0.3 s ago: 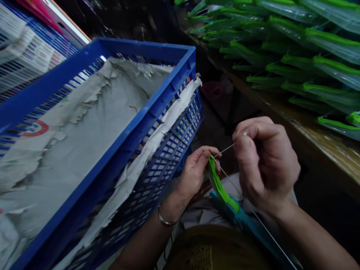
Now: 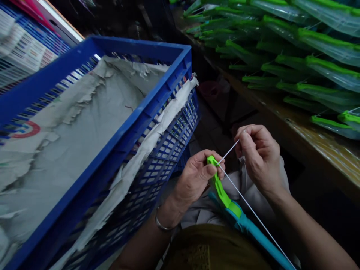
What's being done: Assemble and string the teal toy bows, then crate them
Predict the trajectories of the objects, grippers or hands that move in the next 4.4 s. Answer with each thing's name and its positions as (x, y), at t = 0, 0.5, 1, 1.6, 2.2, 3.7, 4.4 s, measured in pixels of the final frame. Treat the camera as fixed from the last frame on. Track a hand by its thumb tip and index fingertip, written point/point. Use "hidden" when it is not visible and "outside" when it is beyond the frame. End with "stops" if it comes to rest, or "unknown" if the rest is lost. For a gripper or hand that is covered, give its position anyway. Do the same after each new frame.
teal and green toy bow: (239, 219) (248, 222) (248, 220) (233, 211) (229, 209) (256, 238) (256, 233)
white bowstring: (228, 154) (237, 182) (234, 182) (226, 168) (231, 180) (234, 181) (236, 169)
left hand: (217, 162)/(220, 164) (226, 161)/(221, 163) (224, 159)/(222, 169) (228, 160)/(220, 166) (225, 165)/(222, 170) (233, 167)/(223, 177) (234, 160)/(225, 171)
right hand: (241, 134)/(241, 139) (229, 164)/(229, 169) (226, 164)/(230, 171) (232, 166)/(227, 170) (233, 164)/(233, 168) (237, 172)/(235, 179) (243, 166)/(239, 173)

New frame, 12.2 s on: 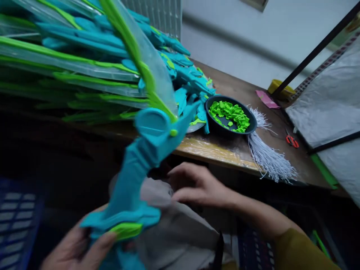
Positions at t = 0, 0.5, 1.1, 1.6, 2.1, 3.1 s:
teal and green toy bow: hidden hidden hidden hidden outside (154, 268)

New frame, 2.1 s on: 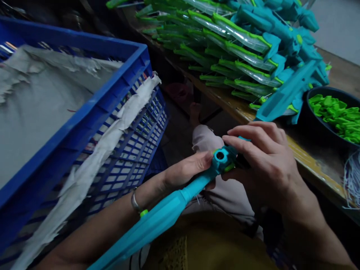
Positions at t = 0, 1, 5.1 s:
teal and green toy bow: (221, 160) (218, 182) (199, 150)
small green plastic cap: (228, 168) (218, 188) (194, 157)
left hand: (215, 154)/(224, 169) (221, 186)/(214, 190) (190, 156)/(195, 142)
right hand: (221, 164)/(224, 138) (213, 197)/(223, 186) (200, 100)/(197, 105)

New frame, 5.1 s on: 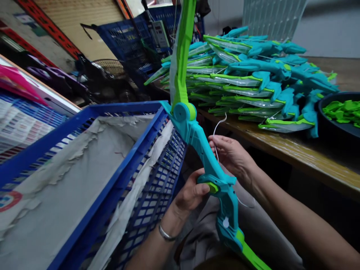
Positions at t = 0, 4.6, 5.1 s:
teal and green toy bow: (215, 180) (237, 211) (250, 215)
small green plastic cap: (211, 187) (238, 219) hidden
white bowstring: (215, 143) (324, 191) (356, 215)
right hand: (209, 138)/(208, 140) (359, 193)/(356, 193) outside

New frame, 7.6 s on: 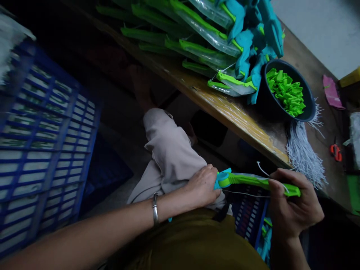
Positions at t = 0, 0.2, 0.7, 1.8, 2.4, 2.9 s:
teal and green toy bow: (205, 191) (206, 192) (197, 197) (181, 210) (177, 214) (165, 219)
small green plastic cap: hidden hidden hidden (182, 216) (175, 225) (166, 228)
white bowstring: (265, 174) (267, 165) (260, 162) (256, 156) (242, 133) (230, 108)
left hand: (216, 190)/(217, 179) (215, 190)/(217, 183) (214, 191)/(215, 182) (215, 191)/(217, 176) (214, 194)/(211, 179) (206, 190)/(203, 170)
right hand: (269, 175)/(276, 170) (274, 165)/(275, 164) (268, 159)/(269, 156) (261, 150)/(259, 143) (242, 115)/(243, 123) (234, 68)/(232, 92)

